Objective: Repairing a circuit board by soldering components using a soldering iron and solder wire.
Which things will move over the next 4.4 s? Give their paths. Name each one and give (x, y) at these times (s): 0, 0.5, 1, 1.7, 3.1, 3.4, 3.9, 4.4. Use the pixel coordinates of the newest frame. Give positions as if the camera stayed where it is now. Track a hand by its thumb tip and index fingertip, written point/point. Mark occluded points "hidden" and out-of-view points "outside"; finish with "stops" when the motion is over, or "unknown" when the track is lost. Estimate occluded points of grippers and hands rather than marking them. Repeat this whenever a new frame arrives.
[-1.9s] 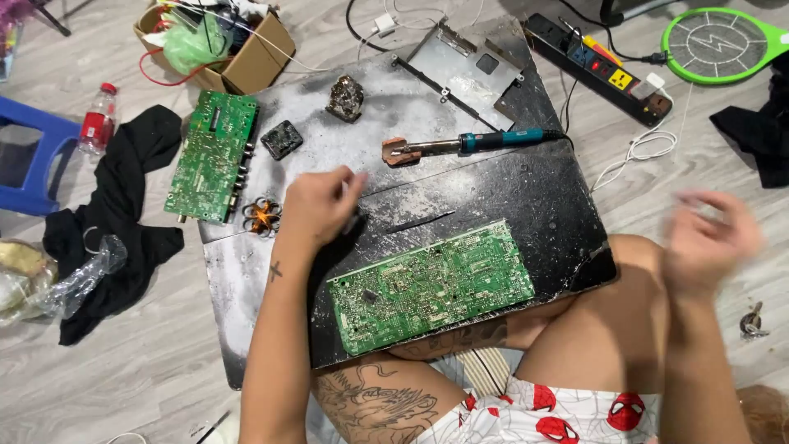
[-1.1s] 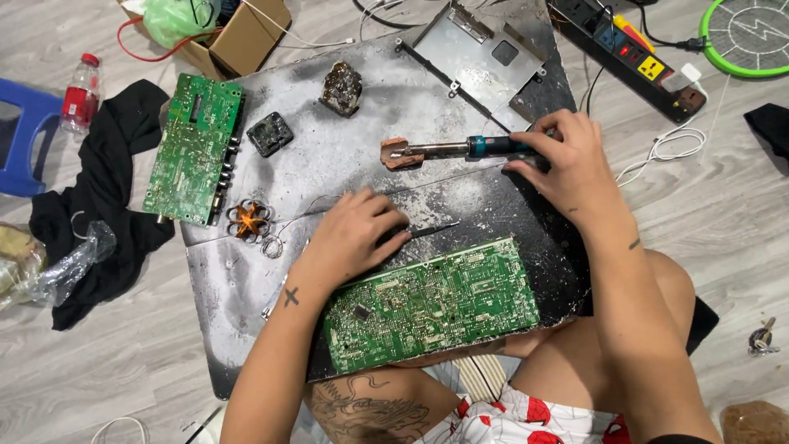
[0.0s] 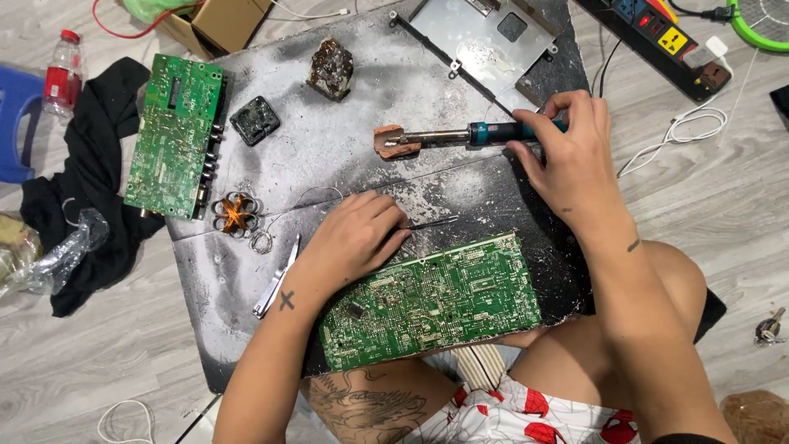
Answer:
teal and black soldering iron: (493, 132) (493, 132) (493, 132) (493, 132) (501, 117) (549, 112) (595, 142) (551, 184)
left hand: (404, 231)/(401, 221) (420, 266)/(413, 237) (416, 260)/(410, 238) (411, 238)/(407, 233) (406, 233)/(402, 225) (403, 236)/(403, 228) (427, 231)/(429, 220) (433, 235)/(434, 234)
right hand: (510, 139)/(518, 117) (463, 235)/(460, 223) (454, 227)/(456, 225) (501, 148)/(497, 129) (520, 131)/(528, 108) (542, 110)/(578, 95) (601, 129)/(609, 108) (541, 176)/(547, 153)

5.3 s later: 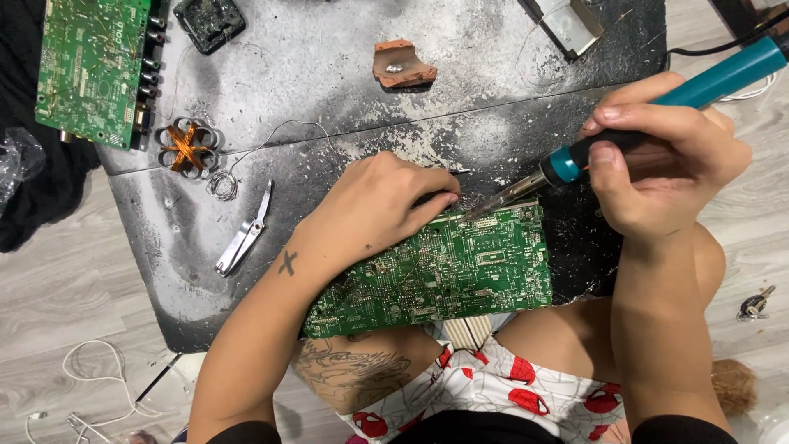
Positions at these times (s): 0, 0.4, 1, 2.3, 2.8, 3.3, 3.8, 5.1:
right hand: (591, 145)/(608, 115) (587, 145)/(604, 118) (590, 139)/(606, 115) (589, 124)/(602, 92) (595, 123)/(609, 95) (588, 127)/(602, 103) (586, 129)/(602, 104) (595, 129)/(607, 111)

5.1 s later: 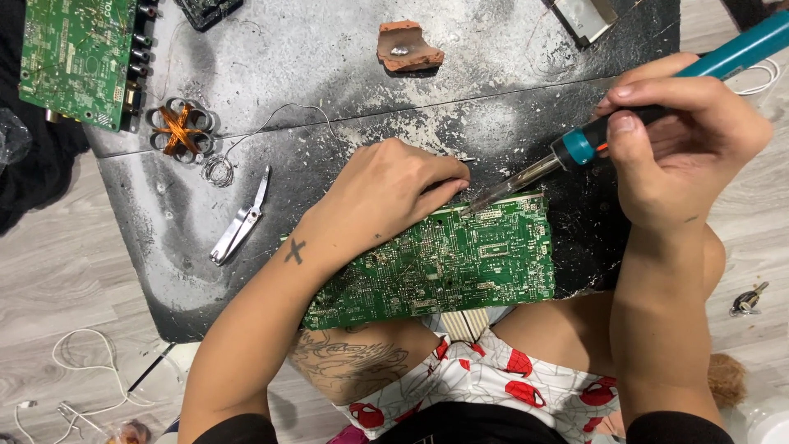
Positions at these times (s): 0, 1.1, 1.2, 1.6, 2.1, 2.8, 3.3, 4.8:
teal and black soldering iron: (609, 128) (610, 129) (609, 128) (604, 129) (613, 125) (623, 120) (614, 123) (611, 123)

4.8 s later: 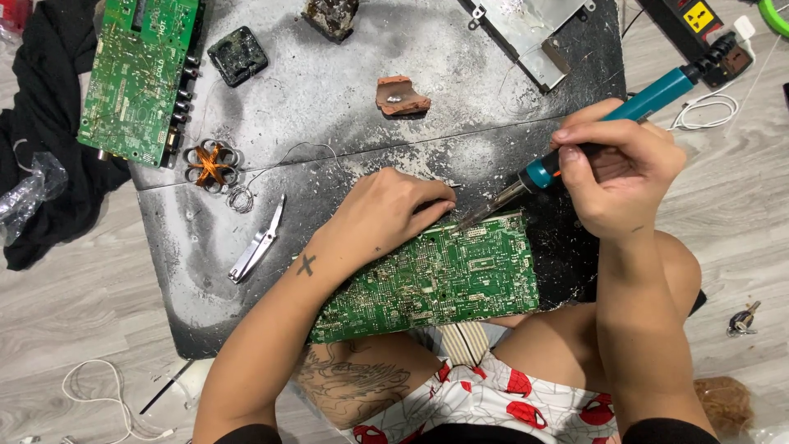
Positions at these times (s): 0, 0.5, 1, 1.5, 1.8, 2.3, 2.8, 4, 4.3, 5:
teal and black soldering iron: (563, 157) (564, 156) (572, 154) (572, 155) (574, 155) (569, 157) (566, 157) (588, 158) (666, 117) (690, 98)
right hand: (562, 149)/(565, 139) (563, 146)/(566, 136) (574, 143)/(579, 134) (571, 144)/(578, 135) (574, 146)/(579, 135) (569, 149)/(572, 138) (566, 149)/(570, 138) (589, 143)/(599, 134) (678, 103)/(736, 51) (706, 95)/(752, 44)

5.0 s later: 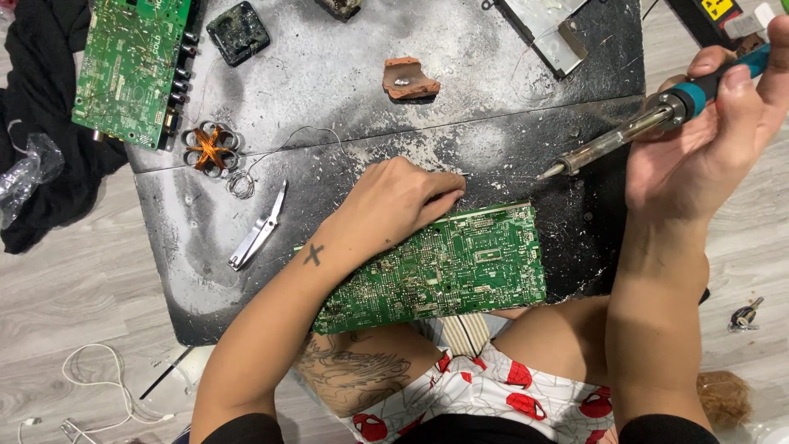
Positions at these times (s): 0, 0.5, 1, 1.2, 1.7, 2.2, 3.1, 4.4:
teal and black soldering iron: (715, 84) (716, 84) (712, 87) (711, 88) (688, 108) (605, 154) (580, 159) (586, 157)
right hand: (733, 81)/(786, 26) (735, 80)/(785, 28) (735, 79)/(783, 33) (728, 83)/(782, 36) (708, 95)/(752, 66) (615, 138)/(642, 125) (581, 148)/(603, 139) (595, 142)/(619, 133)

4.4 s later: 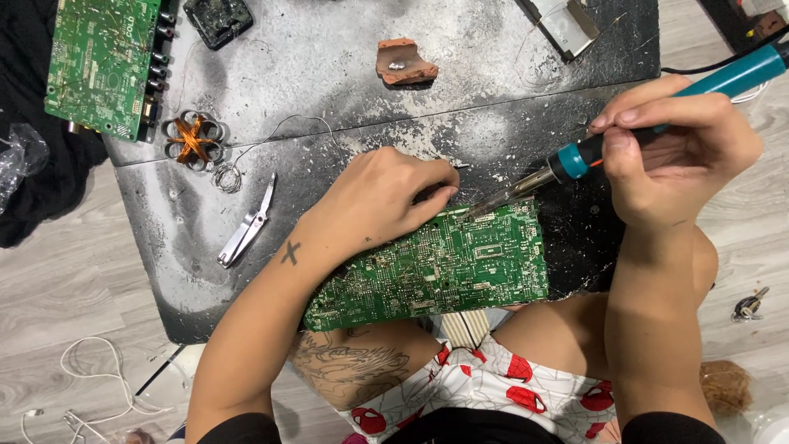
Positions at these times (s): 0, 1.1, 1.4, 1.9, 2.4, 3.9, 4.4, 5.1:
teal and black soldering iron: (600, 146) (593, 149) (591, 150) (592, 150) (596, 150) (590, 151) (591, 151) (582, 153)

